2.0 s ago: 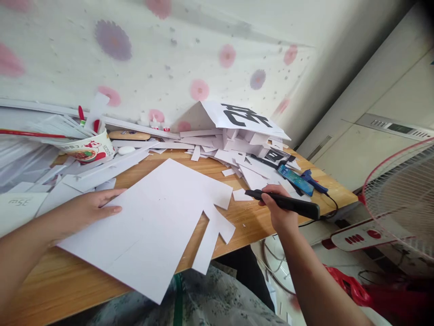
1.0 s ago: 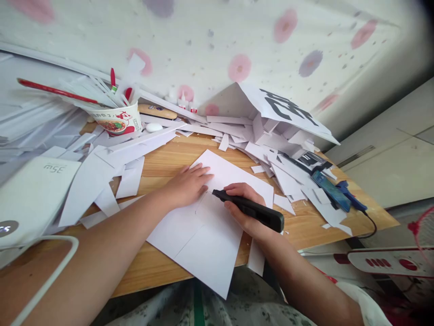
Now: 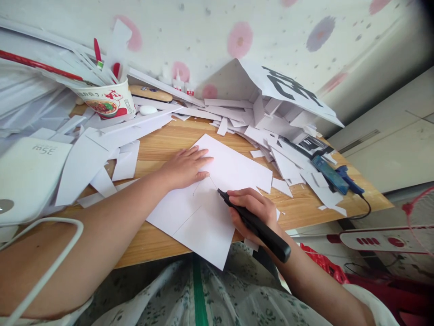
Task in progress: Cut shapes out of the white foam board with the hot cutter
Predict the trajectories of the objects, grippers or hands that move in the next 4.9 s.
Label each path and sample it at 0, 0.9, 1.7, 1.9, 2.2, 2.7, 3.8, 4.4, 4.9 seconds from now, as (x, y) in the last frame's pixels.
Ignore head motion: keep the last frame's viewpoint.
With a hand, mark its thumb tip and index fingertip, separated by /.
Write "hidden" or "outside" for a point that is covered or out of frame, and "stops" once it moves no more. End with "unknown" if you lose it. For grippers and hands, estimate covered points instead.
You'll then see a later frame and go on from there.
black handheld cutter: (256, 226) (290, 285) (289, 296) (298, 286) (299, 233) (244, 207) (242, 208) (257, 219) (298, 251)
left hand: (208, 172)/(212, 158) (208, 172)/(212, 158) (207, 171)/(211, 158) (204, 168)/(211, 159) (201, 166)/(210, 160) (201, 166)/(210, 160) (212, 182)/(213, 159) unknown
right hand: (234, 211)/(229, 205) (256, 253)/(255, 244) (259, 261)/(258, 253) (266, 255)/(266, 248) (255, 213)/(257, 204) (217, 204)/(213, 196) (219, 208)/(211, 206) (234, 218)/(226, 214) (264, 239)/(259, 237)

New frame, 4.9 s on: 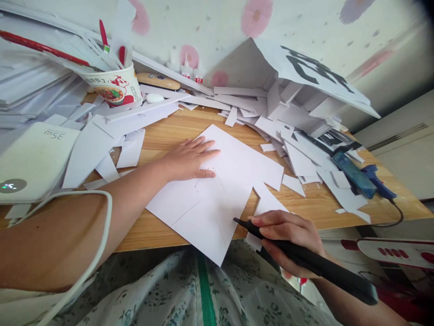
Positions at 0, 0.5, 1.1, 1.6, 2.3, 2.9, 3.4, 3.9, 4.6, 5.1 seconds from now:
large white foam board: (212, 188) (211, 189) (211, 189) (203, 193) (217, 129) (204, 109) (204, 95) (197, 91) (194, 87) (201, 99)
black handheld cutter: (305, 259) (319, 281) (285, 228) (258, 263) (259, 221) (312, 173) (300, 172) (298, 168) (299, 144) (273, 136)
right hand: (266, 240)/(260, 238) (278, 252)/(271, 250) (248, 210)/(249, 201) (253, 232)/(242, 224) (270, 201)/(256, 180) (297, 156)/(299, 137) (293, 156)/(299, 140) (293, 155)/(292, 144) (284, 147)/(287, 136) (276, 146)/(279, 133)

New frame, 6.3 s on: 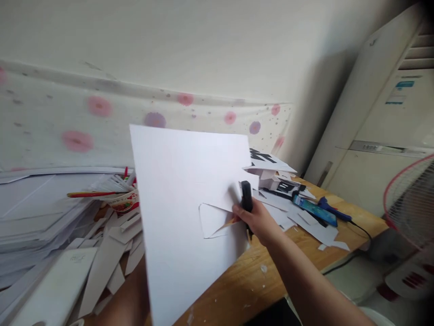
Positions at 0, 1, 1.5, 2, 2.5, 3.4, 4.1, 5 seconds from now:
large white foam board: (186, 204) (199, 203) (200, 203) (200, 204) (203, 197) (212, 233) (204, 247) (201, 249)
black handheld cutter: (247, 201) (259, 207) (260, 209) (257, 205) (263, 200) (288, 235) (271, 269) (270, 282)
right hand: (231, 207)/(236, 213) (247, 217)/(248, 217) (246, 216)/(249, 220) (242, 210)/(248, 215) (249, 206)/(249, 201) (268, 231)/(268, 230) (250, 263)/(252, 253) (247, 273)/(248, 262)

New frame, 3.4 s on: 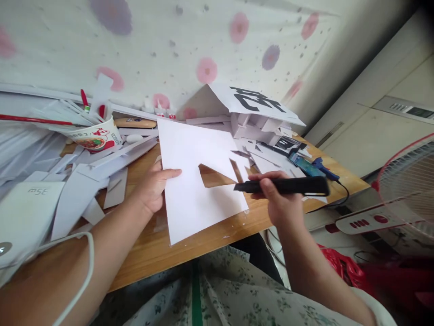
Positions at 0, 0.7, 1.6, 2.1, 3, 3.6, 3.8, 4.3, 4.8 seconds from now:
large white foam board: (197, 179) (188, 192) (186, 193) (185, 194) (186, 192) (186, 194) (182, 196) (180, 193) (181, 192)
black handheld cutter: (285, 187) (256, 214) (252, 224) (250, 232) (270, 274) (296, 271) (258, 258) (261, 233) (237, 229)
small square foam piece: hidden hidden hidden hidden (238, 206) (238, 206) (239, 205) (244, 196) (244, 192)
left hand: (186, 175)/(181, 163) (206, 226)/(210, 209) (216, 222)/(216, 203) (218, 221)/(216, 203) (217, 222)/(215, 204) (215, 226)/(212, 205) (210, 229)/(209, 211) (209, 199)/(210, 202) (217, 207)/(217, 202)
right hand: (262, 181)/(262, 180) (235, 208)/(238, 200) (230, 216)/(232, 208) (230, 221)/(231, 216) (247, 252)/(246, 248) (264, 246)/(266, 239) (244, 235)/(236, 231) (256, 221)/(250, 220) (241, 211)/(232, 207)

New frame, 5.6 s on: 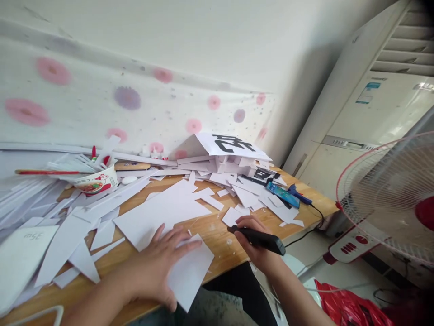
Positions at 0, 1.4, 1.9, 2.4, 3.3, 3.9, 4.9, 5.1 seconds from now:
large white foam board: (166, 226) (164, 234) (135, 219) (97, 198) (162, 260) (158, 264) (154, 270) (155, 272)
black handheld cutter: (259, 239) (245, 251) (262, 214) (226, 209) (235, 214) (240, 217) (236, 221) (235, 221)
left hand: (172, 315)/(199, 245) (137, 231)/(134, 224) unknown
right hand: (239, 231)/(238, 229) (228, 241)/(227, 231) (247, 206)/(248, 201) (216, 207)/(219, 202) unknown

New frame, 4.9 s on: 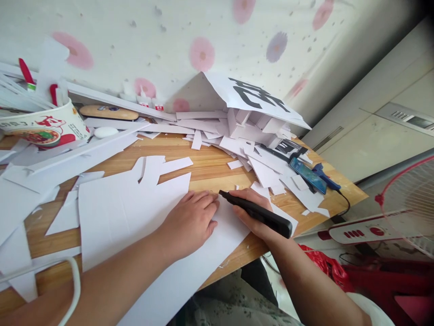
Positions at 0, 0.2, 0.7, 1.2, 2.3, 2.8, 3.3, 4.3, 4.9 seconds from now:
large white foam board: (149, 235) (150, 238) (145, 237) (146, 237) (150, 234) (152, 229) (152, 226) (159, 228) (161, 229)
black handheld cutter: (258, 213) (257, 213) (257, 219) (267, 229) (260, 262) (273, 319) outside (252, 199) (254, 207)
angular white foam offcut: hidden hidden hidden hidden hidden hidden hidden (251, 238) (257, 250)
left hand: (217, 220)/(220, 207) (221, 228)/(218, 208) (221, 230)/(216, 207) (221, 230)/(217, 205) (215, 212)/(224, 204) (216, 214)/(225, 204) (215, 215)/(219, 206) (212, 217)/(209, 217) (208, 223)/(204, 222)
right hand: (234, 206)/(229, 195) (233, 208)/(227, 195) (237, 212)/(229, 200) (243, 219)/(237, 206) (240, 239)/(238, 229) (245, 275)/(242, 259) (269, 307)/(269, 292) (252, 211)/(251, 208) (252, 220)/(257, 217)

